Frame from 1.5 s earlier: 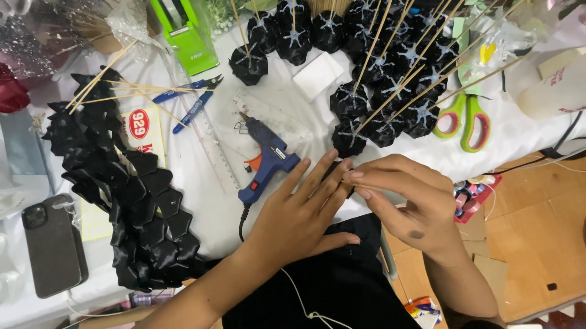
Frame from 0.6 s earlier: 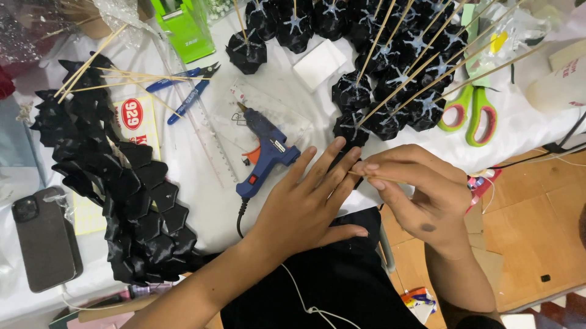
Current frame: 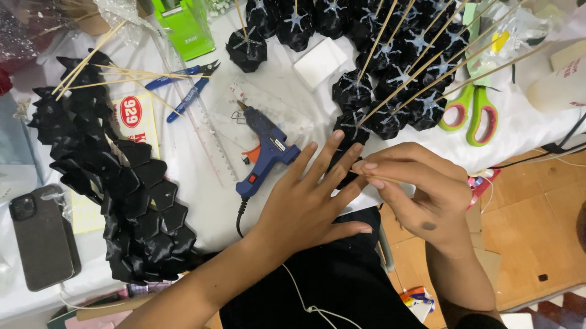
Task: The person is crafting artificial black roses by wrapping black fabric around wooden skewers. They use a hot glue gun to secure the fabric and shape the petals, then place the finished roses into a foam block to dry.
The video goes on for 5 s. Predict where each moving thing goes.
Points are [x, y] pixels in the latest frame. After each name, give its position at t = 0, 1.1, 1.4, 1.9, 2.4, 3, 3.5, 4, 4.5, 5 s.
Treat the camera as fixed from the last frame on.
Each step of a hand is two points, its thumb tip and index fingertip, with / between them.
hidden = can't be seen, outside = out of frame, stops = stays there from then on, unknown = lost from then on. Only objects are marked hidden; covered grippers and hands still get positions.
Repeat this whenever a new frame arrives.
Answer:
black fabric rose on a wooden skewer: [349, 170] [347, 166] [348, 165] [350, 167] [349, 168] [347, 168] [346, 168] [343, 168] [347, 167] [360, 155]
left hand: [376, 234]/[377, 169] [373, 232]/[370, 163] [377, 233]/[368, 163] [381, 232]/[380, 163] [376, 228]/[371, 157] [379, 231]/[373, 161] [375, 226]/[367, 158] [351, 229]/[349, 185] [294, 188]/[289, 190] [383, 159]/[371, 157]
right hand: [376, 175]/[368, 166] [384, 164]/[383, 159] [382, 166]/[377, 163] [392, 168]/[387, 163] [381, 176]/[378, 169] [381, 171]/[376, 165] [379, 172]/[378, 162] [377, 173]/[379, 155] [381, 192]/[396, 165] [368, 176]/[365, 151]

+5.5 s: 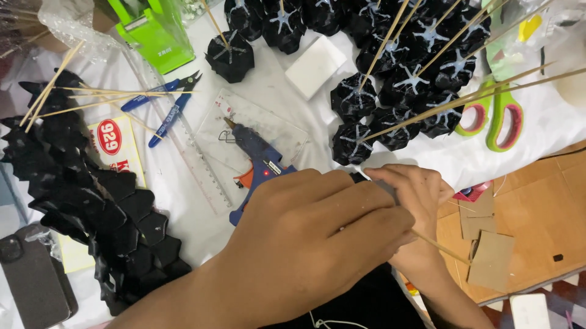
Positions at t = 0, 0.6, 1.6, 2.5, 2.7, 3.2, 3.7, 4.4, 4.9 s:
blue hot glue gun: [263, 162] [263, 162] [263, 162] [263, 162] [263, 162] [263, 162] [263, 162] [264, 164] [198, 200]
black fabric rose on a wooden skewer: [360, 180] [350, 183] [346, 177] [346, 179] [347, 173] [360, 145] [349, 177] [344, 189] [345, 195]
left hand: [390, 205]/[381, 231] [378, 206]/[373, 239] [372, 197]/[370, 232] [370, 217]/[374, 204] [347, 209]/[363, 193] [395, 206]/[379, 195] [393, 198]/[370, 202] [273, 182]/[252, 166] [197, 219]/[202, 187]
right hand: [375, 201]/[365, 173] [369, 192]/[351, 183] [367, 213]/[357, 181] [372, 230]/[381, 228] [353, 242]/[364, 229] [364, 249]/[367, 230] [359, 243]/[346, 212] [375, 219]/[384, 186] [369, 217]/[369, 196]

